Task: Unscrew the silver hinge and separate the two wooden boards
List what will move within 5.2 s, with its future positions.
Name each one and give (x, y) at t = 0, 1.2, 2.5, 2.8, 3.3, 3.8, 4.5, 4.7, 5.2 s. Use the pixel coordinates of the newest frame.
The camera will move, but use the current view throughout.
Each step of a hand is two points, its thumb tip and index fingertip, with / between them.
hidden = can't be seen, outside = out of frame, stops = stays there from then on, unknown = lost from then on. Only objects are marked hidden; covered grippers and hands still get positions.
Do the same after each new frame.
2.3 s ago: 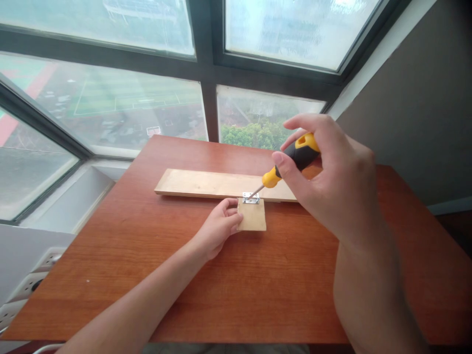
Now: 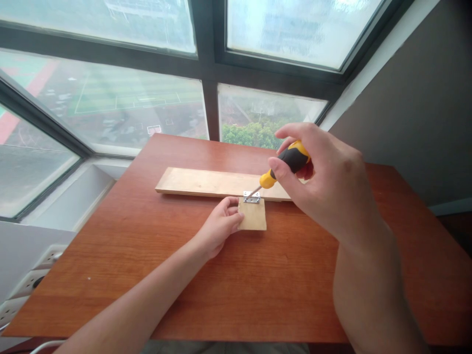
right hand: (280, 163)/(275, 141) (289, 170)/(275, 132) (287, 168)/(276, 134) (290, 168)/(274, 133) (283, 168)/(276, 134) (281, 163)/(280, 135) (290, 171)/(276, 138) (277, 164)/(281, 136) (282, 168)/(280, 132)

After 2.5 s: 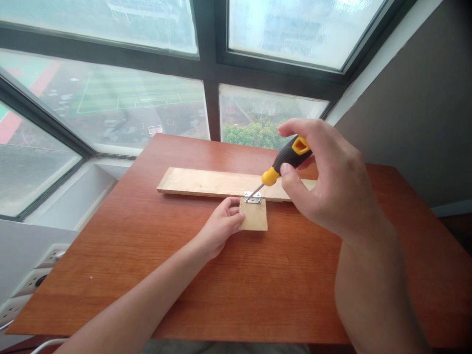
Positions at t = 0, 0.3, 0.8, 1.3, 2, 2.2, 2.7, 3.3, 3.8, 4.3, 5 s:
right hand: (289, 168)/(278, 134) (292, 169)/(276, 133) (285, 169)/(278, 135) (283, 163)/(283, 136) (292, 172)/(278, 138) (279, 164)/(283, 136) (284, 169)/(282, 132) (282, 162)/(285, 134) (279, 160)/(284, 139) (287, 164)/(285, 130) (285, 170)/(269, 135)

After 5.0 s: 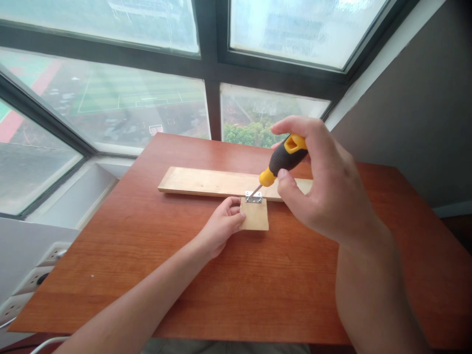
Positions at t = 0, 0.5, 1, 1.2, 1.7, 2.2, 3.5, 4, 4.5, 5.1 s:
yellow and black screwdriver: (277, 165) (280, 163) (281, 167) (279, 166) (278, 166) (283, 166) (293, 165) (292, 166) (291, 165) (286, 168)
right hand: (287, 170)/(271, 134) (281, 164)/(279, 133) (288, 161)/(283, 133) (292, 170)/(274, 135) (298, 176)/(284, 132) (297, 169)/(286, 135) (301, 156)/(295, 132) (297, 156)/(294, 132) (288, 159)/(291, 139) (280, 164)/(285, 149)

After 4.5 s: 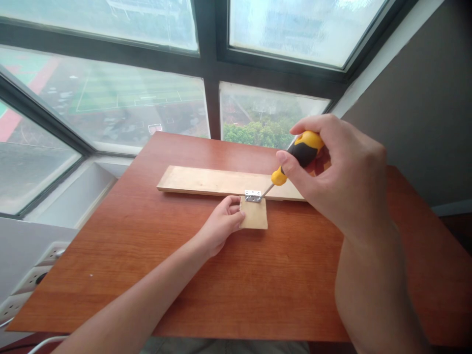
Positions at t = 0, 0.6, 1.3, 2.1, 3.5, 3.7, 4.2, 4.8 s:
right hand: (288, 157)/(291, 137) (280, 162)/(285, 147) (292, 163)/(283, 143) (299, 157)/(294, 122) (293, 159)/(286, 134) (303, 161)/(289, 130) (300, 168)/(290, 129) (294, 155)/(297, 126)

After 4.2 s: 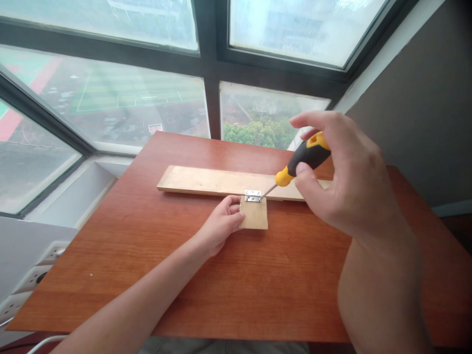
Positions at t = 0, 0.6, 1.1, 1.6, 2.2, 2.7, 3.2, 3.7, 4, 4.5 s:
yellow and black screwdriver: (294, 166) (295, 163) (295, 164) (297, 167) (292, 164) (308, 161) (317, 189) (324, 208) (333, 205) (304, 178)
right hand: (300, 168)/(289, 128) (293, 155)/(297, 126) (300, 155)/(300, 133) (305, 157)/(300, 131) (302, 168)/(293, 128) (314, 162)/(310, 121) unknown

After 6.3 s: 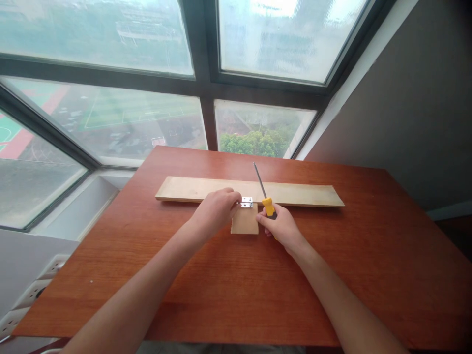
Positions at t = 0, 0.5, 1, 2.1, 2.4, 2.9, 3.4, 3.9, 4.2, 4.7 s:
left hand: (238, 203)/(238, 208) (242, 202)/(237, 206) (246, 201)/(233, 206) (237, 204)/(240, 208) (239, 204)/(241, 209) (244, 198)/(240, 202) (247, 207)/(251, 203) (254, 205)/(250, 207) (252, 207)/(253, 207) (256, 207)/(249, 208)

